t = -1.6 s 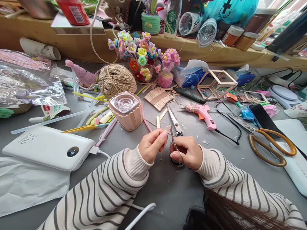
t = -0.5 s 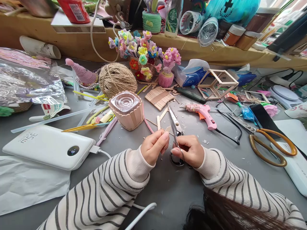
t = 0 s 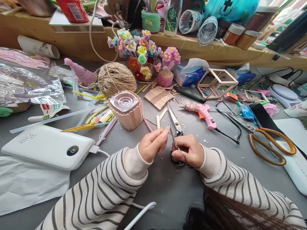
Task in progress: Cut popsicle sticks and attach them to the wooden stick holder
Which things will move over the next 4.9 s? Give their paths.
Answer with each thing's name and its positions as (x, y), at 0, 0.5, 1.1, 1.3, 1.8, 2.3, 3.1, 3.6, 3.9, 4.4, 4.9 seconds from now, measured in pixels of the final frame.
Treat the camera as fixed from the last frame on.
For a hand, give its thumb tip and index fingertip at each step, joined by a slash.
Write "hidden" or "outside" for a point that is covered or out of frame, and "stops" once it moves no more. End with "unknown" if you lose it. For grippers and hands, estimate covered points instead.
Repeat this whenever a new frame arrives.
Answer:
small metal scissors: (176, 143) (176, 143) (175, 143) (175, 143) (174, 143) (175, 142) (176, 141) (175, 142) (176, 141) (179, 134) (176, 142)
left hand: (168, 133)/(162, 147) (169, 132)/(163, 147) (169, 132)/(162, 147) (169, 132)/(162, 146) (167, 131)/(162, 145) (169, 132)/(162, 147) (168, 133)/(162, 148) (168, 133)/(162, 148) (169, 133)/(163, 148) (162, 126)/(169, 131) (167, 129)/(171, 137)
right hand: (171, 155)/(179, 157) (169, 148)/(184, 153) (171, 155)/(181, 157) (169, 153)/(184, 154) (166, 150)/(184, 153) (169, 154)/(181, 157) (172, 151)/(177, 156) (171, 155)/(180, 157) (169, 145)/(183, 153) (175, 141)/(179, 152) (171, 152)/(177, 154)

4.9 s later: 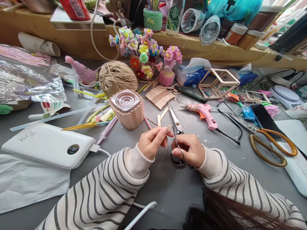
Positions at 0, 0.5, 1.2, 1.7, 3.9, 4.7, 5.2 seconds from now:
small metal scissors: (177, 142) (182, 131) (190, 125) hidden hidden hidden hidden
short cut popsicle stick: (169, 128) (165, 127) (159, 122) (159, 124) hidden (196, 110) (180, 102)
wooden stick holder with twine rim: (128, 110) (128, 110) (128, 110) (128, 110) (177, 152) (175, 137) (175, 129)
left hand: (168, 129)/(172, 137) (166, 130)/(172, 131) (160, 131)/(163, 124) (146, 123)/(137, 111) (162, 147)/(176, 120) (178, 150)/(175, 118) (180, 138)/(171, 113)
right hand: (172, 152)/(178, 154) (175, 135)/(187, 144) (187, 121)/(183, 121) (159, 113)/(160, 115) (186, 116)/(187, 110) (196, 117)/(196, 109) (187, 110)/(186, 100)

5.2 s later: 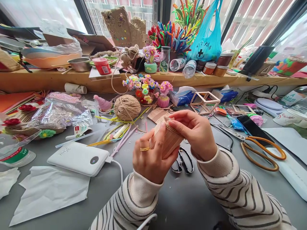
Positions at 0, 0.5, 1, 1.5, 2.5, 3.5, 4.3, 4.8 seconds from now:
wooden stick holder with twine rim: (168, 137) (167, 136) (166, 135) (162, 131) (161, 137) (159, 143) stops
left hand: (173, 145)/(163, 126) (173, 144)/(161, 126) (174, 144)/(162, 127) (175, 142)/(150, 124) (163, 139)/(164, 126) (164, 144)/(160, 126) (165, 146)/(160, 126) (164, 145)/(159, 124)
right hand: (171, 123)/(170, 118) (174, 121)/(172, 119) (171, 133)/(171, 111) (164, 135)/(164, 112) (163, 132)/(161, 121) (167, 137)/(167, 125) (162, 140)/(163, 128) (164, 141)/(159, 137)

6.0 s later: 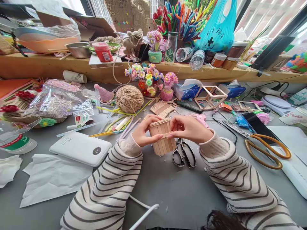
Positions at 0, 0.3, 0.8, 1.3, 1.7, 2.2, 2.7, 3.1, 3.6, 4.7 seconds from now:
short cut popsicle stick: (165, 135) (165, 134) (163, 134) (163, 132) (163, 132) (161, 132) (162, 132) (160, 130) (159, 131) (163, 131)
wooden stick holder with twine rim: (163, 136) (161, 135) (160, 132) (160, 131) (160, 131) (159, 130) (159, 128) (159, 130) stops
left hand: (163, 137)/(161, 125) (160, 137)/(158, 124) (161, 136)/(153, 108) (160, 135)/(152, 108) (159, 135)/(152, 108) (158, 134)/(155, 111) (160, 129)/(149, 115) (154, 124)/(151, 115) (154, 123)/(150, 117) (161, 130)/(151, 118)
right hand: (166, 137)/(173, 130) (168, 137)/(173, 134) (167, 132)/(172, 133) (167, 130)/(166, 122) (167, 131)/(165, 121) (164, 130)/(162, 120) (166, 129)/(166, 120) stops

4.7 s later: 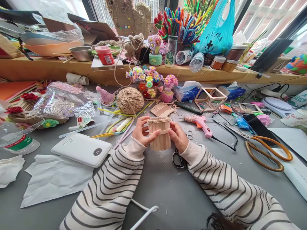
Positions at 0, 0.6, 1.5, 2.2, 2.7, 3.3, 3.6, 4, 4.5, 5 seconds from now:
short cut popsicle stick: (163, 132) (163, 132) (162, 135) (162, 137) (162, 136) (159, 132) (151, 126) hidden hidden hidden
wooden stick holder with twine rim: (160, 134) (159, 134) (158, 133) (158, 132) (159, 133) (158, 133) (156, 130) (122, 133) (124, 124) hidden
left hand: (162, 131)/(151, 120) (161, 131)/(151, 120) (159, 136)/(149, 119) (159, 136)/(149, 119) (160, 136)/(150, 119) (153, 129)/(148, 115) (147, 122)/(158, 118) (133, 124)/(144, 116) (132, 119)/(144, 115) unknown
right hand: (167, 130)/(165, 123) (167, 130)/(165, 123) (167, 136)/(164, 122) (166, 137)/(164, 122) (166, 135)/(165, 123) (169, 137)/(167, 121) (177, 134)/(171, 123) (176, 133)/(171, 125) (176, 132)/(170, 126) (174, 131)/(169, 122)

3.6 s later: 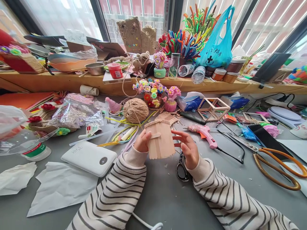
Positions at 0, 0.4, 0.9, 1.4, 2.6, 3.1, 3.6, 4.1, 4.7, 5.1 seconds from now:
short cut popsicle stick: (155, 135) hidden hidden hidden hidden hidden hidden (166, 138) (169, 139) (169, 139)
wooden stick holder with twine rim: (160, 139) (128, 142) (130, 132) hidden (167, 141) (163, 139) stops
left hand: (153, 132)/(162, 127) (138, 133)/(149, 125) (137, 128)/(149, 124) unknown
right hand: (181, 144)/(175, 132) (181, 143)/(175, 135) (180, 142)/(174, 135) (178, 141)/(173, 132) (178, 135)/(177, 133) (181, 133)/(178, 134) (182, 133)/(178, 135) (174, 137)/(177, 140) (176, 136)/(177, 139) (175, 137)/(175, 141)

